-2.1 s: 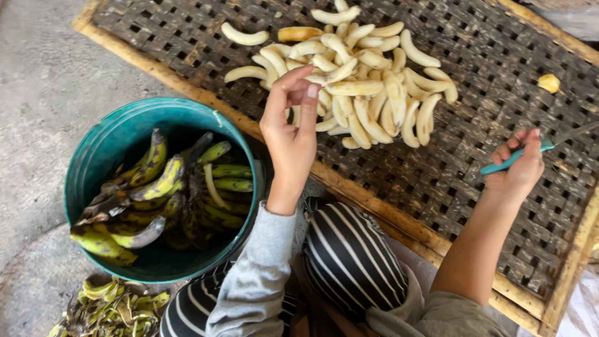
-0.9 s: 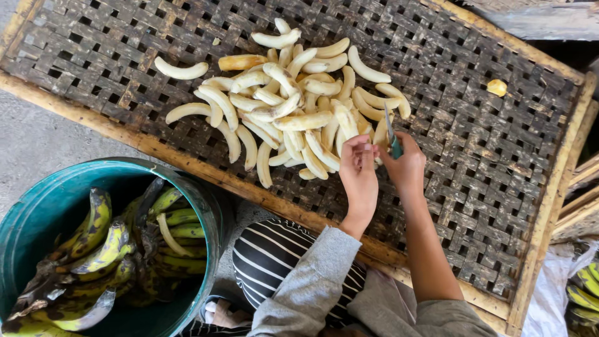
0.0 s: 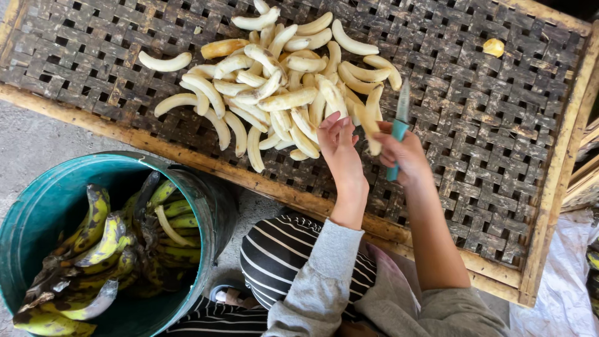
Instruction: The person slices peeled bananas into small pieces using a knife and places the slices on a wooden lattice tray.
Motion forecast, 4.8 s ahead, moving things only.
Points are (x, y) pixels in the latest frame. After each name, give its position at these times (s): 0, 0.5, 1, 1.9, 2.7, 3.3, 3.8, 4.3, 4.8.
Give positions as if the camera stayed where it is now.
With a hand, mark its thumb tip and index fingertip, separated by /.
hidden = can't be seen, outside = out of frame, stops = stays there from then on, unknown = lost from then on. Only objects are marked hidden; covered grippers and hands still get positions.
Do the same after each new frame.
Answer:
knife with teal handle: (400, 126) (403, 156) (386, 170) (381, 147) (388, 147) (317, 185) (301, 197) (298, 189) (328, 170)
peeled banana: (368, 126) (351, 134) (344, 138) (265, 157) (292, 138) (281, 151) (263, 160) (274, 159) (319, 161)
left hand: (346, 123)/(339, 116) (333, 112)/(331, 90) (320, 108)/(337, 99) (198, 129)/(220, 109) (245, 114)/(261, 107) (235, 125)/(252, 123) (200, 150)/(219, 139) (221, 134)/(240, 130) (286, 124)/(305, 127)
right hand: (377, 135)/(376, 126) (380, 162)/(370, 155) (353, 178)/(362, 155) (376, 150)/(373, 139) (380, 148)/(383, 144) (314, 195)/(312, 170) (305, 207)/(297, 180) (302, 197)/(297, 169) (334, 177)/(328, 150)

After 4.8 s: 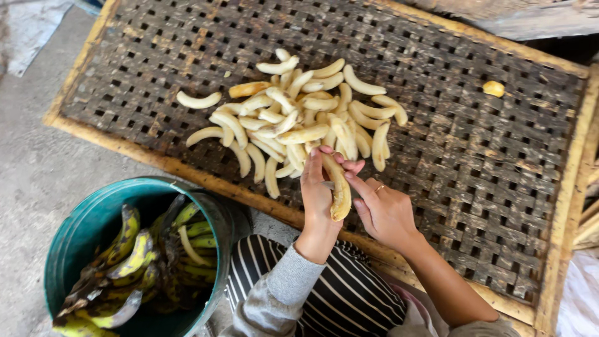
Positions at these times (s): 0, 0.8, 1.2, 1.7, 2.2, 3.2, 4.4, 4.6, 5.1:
knife with teal handle: (350, 192) (401, 180) (458, 174) (404, 180) (374, 187) (344, 130) (339, 220) (331, 222) (330, 221)
teal bucket of unpeeled bananas: (136, 262) (136, 262) (136, 262) (139, 260) (77, 300) (90, 285) stops
peeled banana: (340, 185) (385, 195) (376, 205) stops
peeled banana: hidden hidden hidden hidden hidden (315, 144) (287, 192) (285, 194) (278, 196)
left hand: (313, 151)/(329, 153) (376, 162)/(402, 163) (298, 195)/(298, 177) (205, 319)/(188, 318) outside (307, 162)/(307, 160) (278, 157)/(284, 146) (273, 160)/(285, 157) (273, 158)/(285, 149)
right hand: (356, 199)/(349, 173) (402, 189)/(406, 168) (454, 181)/(478, 160) (393, 179)/(418, 160) (362, 187)/(384, 168) (330, 144)/(351, 138) (343, 228)/(340, 201) (337, 232)/(331, 207) (336, 230)/(331, 208)

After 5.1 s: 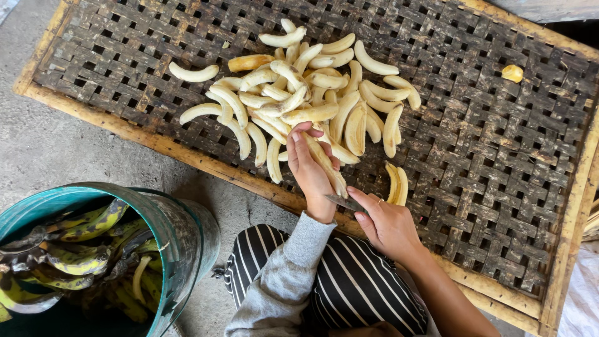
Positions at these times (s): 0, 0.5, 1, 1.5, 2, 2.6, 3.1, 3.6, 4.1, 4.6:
knife with teal handle: (350, 204) (358, 196) (369, 179) (390, 167) (405, 136) (420, 144) (397, 183) (368, 201) (370, 195) (382, 174)
peeled banana: (327, 166) (332, 168) (357, 178) (382, 186) (413, 196) stops
peeled banana: (391, 130) (391, 130) (391, 130) (391, 130) (391, 130) (389, 138) (373, 162) (356, 159) (359, 163) (373, 173)
left hand: (297, 134)/(310, 125) (320, 139)/(329, 138) (343, 146)/(353, 147) (371, 152)/(387, 150) (377, 146)/(385, 136) (362, 120)/(367, 120) (348, 135)/(360, 122) (332, 129)/(343, 130) (340, 132)/(352, 131) (361, 141)/(374, 145)
right hand: (356, 214)/(352, 190) (359, 202)/(357, 179) (368, 187)/(367, 163) (389, 175)/(392, 154) (392, 135)/(417, 119) (403, 145)/(401, 128) (384, 179)/(382, 166) (374, 209)/(376, 185) (370, 203)/(374, 180) (380, 184)/(385, 162)

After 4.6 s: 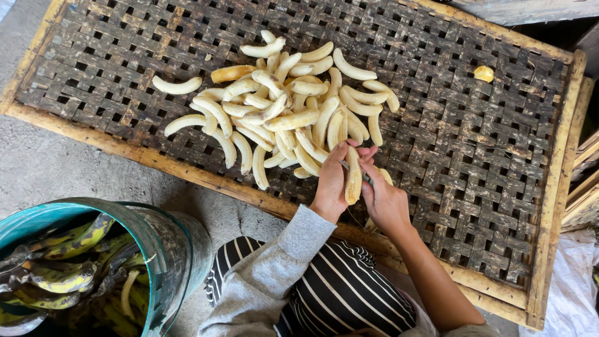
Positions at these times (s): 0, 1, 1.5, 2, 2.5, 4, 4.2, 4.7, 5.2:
knife with teal handle: (363, 174) (417, 183) (449, 147) (398, 138) (380, 185) (374, 171) (383, 169) (403, 86) (425, 125)
peeled banana: (353, 174) (389, 188) (348, 203) (348, 203) (348, 203) hidden hidden hidden hidden
peeled banana: (374, 129) (374, 129) (374, 129) (377, 128) (358, 150) (357, 164) (362, 169) (354, 196) (354, 196)
peeled banana: (385, 92) (385, 92) (385, 92) (385, 92) (385, 92) (385, 92) (385, 92) (387, 84) (397, 107)
left hand: (341, 144)/(354, 146) (390, 173)/(400, 166) (350, 146)/(361, 142) (335, 153)/(340, 154) (345, 130)/(361, 114) (353, 152)/(364, 155) (350, 155)/(373, 152) (366, 148)/(375, 149) (363, 141)/(349, 122)
right hand: (362, 184)/(365, 163) (411, 186)/(430, 167) (427, 159)/(468, 131) (384, 139)/(408, 109) (380, 181)/(365, 167) (370, 180)/(376, 156) (380, 174)/(389, 150) (392, 99)/(408, 83) (406, 126)/(404, 129)

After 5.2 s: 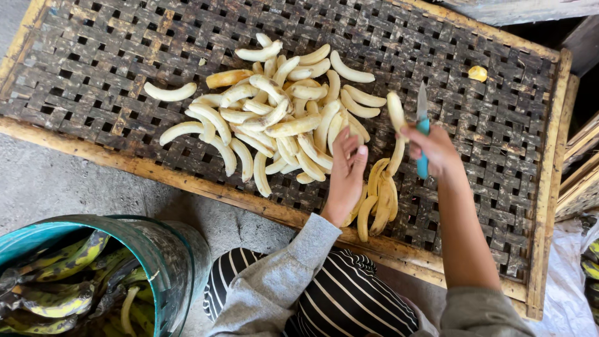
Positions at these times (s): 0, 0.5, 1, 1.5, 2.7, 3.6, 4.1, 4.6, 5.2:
knife with teal handle: (422, 129) (369, 200) (364, 209) (378, 199) (373, 99) (385, 191) (366, 214) (366, 201) (385, 175)
peeled banana: (396, 113) (339, 167) (340, 171) (364, 183) (378, 202) hidden hidden hidden hidden
peeled banana: (364, 98) (364, 98) (364, 98) (364, 98) (360, 103) (363, 172) (348, 170) (353, 171) (381, 186)
left hand: (363, 150)/(348, 129) (315, 147)/(323, 140) (314, 149)/(324, 146) (345, 154)/(356, 155) (363, 165)/(368, 158) (340, 153)/(359, 146) (315, 151)/(328, 138) (328, 155)/(337, 143) (359, 164)/(377, 161)
right hand: (403, 131)/(400, 132) (373, 206)/(373, 179) (367, 217)/(365, 191) (376, 205)/(378, 182) (367, 107)/(374, 95) (379, 187)/(375, 203) (369, 222)/(370, 197) (371, 208)/(369, 186) (385, 181)/(387, 162)

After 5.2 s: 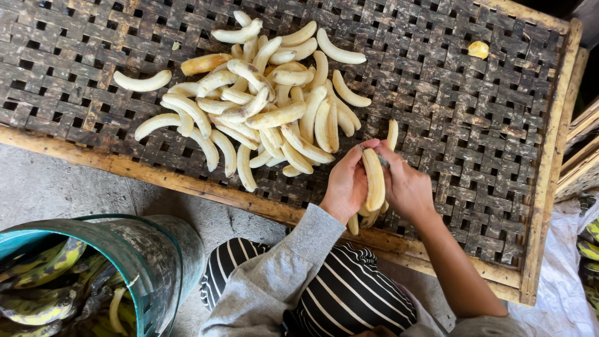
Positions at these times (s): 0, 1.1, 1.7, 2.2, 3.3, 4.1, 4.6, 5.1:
knife with teal handle: (382, 160) (400, 141) (368, 200) (369, 186) (367, 60) (387, 172) (370, 203) (371, 191)
peeled banana: (374, 179) (414, 181) stops
peeled banana: (348, 94) (363, 113) (341, 155) (350, 160) (405, 165) stops
peeled banana: (337, 52) (337, 52) (337, 52) (337, 52) (337, 52) (363, 146) (345, 153) (355, 159)
left hand: (354, 148)/(374, 145) (342, 132)/(345, 118) (309, 134)/(323, 122) (323, 132)/(338, 124) (348, 129)/(355, 117) (355, 131)/(349, 104) (313, 131)/(320, 113) (328, 133)/(338, 123)
right hand: (381, 166)/(384, 145) (392, 131)/(375, 140) (372, 207)/(371, 184) (369, 191)/(367, 166) (356, 73)/(366, 53) (379, 164)/(372, 179) (372, 209)/(372, 184) (371, 197)/(370, 173)

